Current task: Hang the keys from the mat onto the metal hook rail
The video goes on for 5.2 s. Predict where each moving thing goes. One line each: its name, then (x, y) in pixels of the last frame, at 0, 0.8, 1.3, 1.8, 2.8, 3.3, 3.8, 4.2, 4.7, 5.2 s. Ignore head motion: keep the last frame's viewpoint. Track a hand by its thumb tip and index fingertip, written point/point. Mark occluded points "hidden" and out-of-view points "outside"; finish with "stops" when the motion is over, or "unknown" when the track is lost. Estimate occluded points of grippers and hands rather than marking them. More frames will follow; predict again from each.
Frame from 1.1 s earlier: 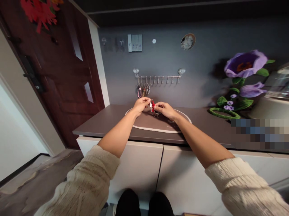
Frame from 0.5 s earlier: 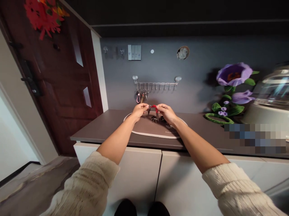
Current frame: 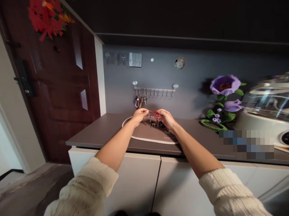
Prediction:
keys with red strap: (152, 115) (154, 114) (152, 106) (152, 101) (151, 102) stops
left hand: (149, 111)/(149, 112) (153, 114)/(152, 115) (149, 111)/(149, 112) (147, 111)/(148, 113) (146, 113)/(147, 113) (147, 114)/(147, 113) (148, 117)/(149, 116) (149, 120)/(150, 120) (148, 120)/(150, 120) (151, 118)/(152, 119)
right hand: (157, 112)/(158, 112) (155, 104)/(155, 106) (151, 97)/(154, 99) (155, 94)/(153, 95) (154, 93)/(153, 95) (155, 94)/(152, 94) (154, 116)/(154, 117) (155, 122)/(154, 123) (154, 120)/(153, 121) (154, 117)/(153, 118)

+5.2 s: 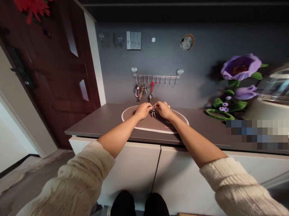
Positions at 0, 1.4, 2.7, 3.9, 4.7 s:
silver key bunch: (153, 112) (156, 104) (156, 89) stops
left hand: (152, 108)/(153, 109) (152, 104)/(153, 107) (150, 105)/(151, 108) (150, 107)/(151, 108) (152, 113)/(151, 115)
right hand: (156, 106)/(154, 108) (158, 100)/(158, 101) (159, 87)/(158, 85) (158, 97)/(157, 97) (158, 109)/(156, 109)

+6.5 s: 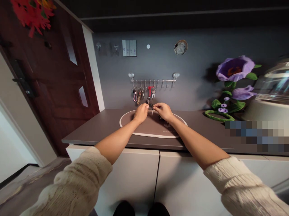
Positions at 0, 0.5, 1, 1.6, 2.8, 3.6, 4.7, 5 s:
small black-headed keys: (151, 107) (152, 107) (158, 104) (161, 90) (158, 92) stops
left hand: (147, 106)/(149, 109) (148, 108)/(149, 111) (151, 111)/(152, 113) (151, 111)/(152, 114) (150, 111)/(151, 114) (162, 115)/(160, 116) (158, 113)/(159, 114) (158, 111)/(159, 112)
right hand: (153, 107)/(153, 108) (155, 104)/(155, 105) (159, 102)/(159, 103) (163, 87)/(162, 88) (162, 91)/(161, 91) (168, 110)/(167, 110) (168, 112)/(165, 112) (167, 111)/(165, 112)

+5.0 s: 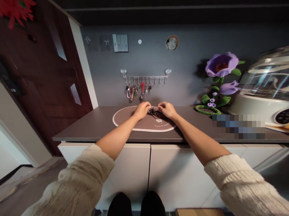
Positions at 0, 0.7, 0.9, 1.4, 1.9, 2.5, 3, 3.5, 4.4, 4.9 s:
keys with brown leather fob: (155, 113) (153, 109) (153, 109) (154, 109) (159, 100) (158, 89) (155, 90) (155, 92) stops
right hand: (159, 107)/(158, 107) (154, 106)/(154, 107) (153, 106)/(154, 107) (156, 104)/(156, 105) (161, 95)/(163, 97) (160, 83)/(162, 84) (158, 83)/(158, 84) (158, 87)/(158, 88) (158, 101)/(159, 102) (157, 113)/(158, 112)

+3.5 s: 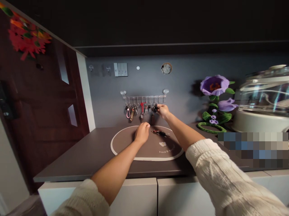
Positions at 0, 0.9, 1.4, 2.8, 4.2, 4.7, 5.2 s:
black fob key bunch: (162, 134) (162, 134) (159, 133) (162, 123) (161, 107) stops
left hand: (148, 125)/(150, 128) (150, 128)/(152, 129) (152, 131)/(153, 130) (152, 129)/(153, 131) stops
right hand: (156, 106)/(157, 107) (159, 121)/(159, 121) (158, 134)/(159, 133) (162, 118)/(164, 120) (161, 100)/(160, 101) (161, 103)/(160, 104) (160, 104)/(161, 105)

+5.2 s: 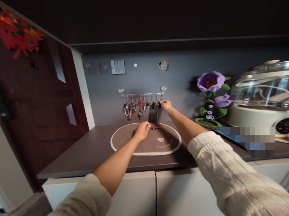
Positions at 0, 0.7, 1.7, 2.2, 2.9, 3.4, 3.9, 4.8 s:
key with thin red cord: (154, 128) (154, 128) (150, 128) (151, 125) (150, 125) (156, 120) (165, 106) (163, 106)
right hand: (158, 101)/(159, 102) (156, 121)/(157, 121) (152, 127)/(151, 127) (151, 123)/(152, 124) (151, 122)/(151, 122) (157, 116)/(158, 118) (165, 102)/(165, 102) (163, 102)/(163, 102)

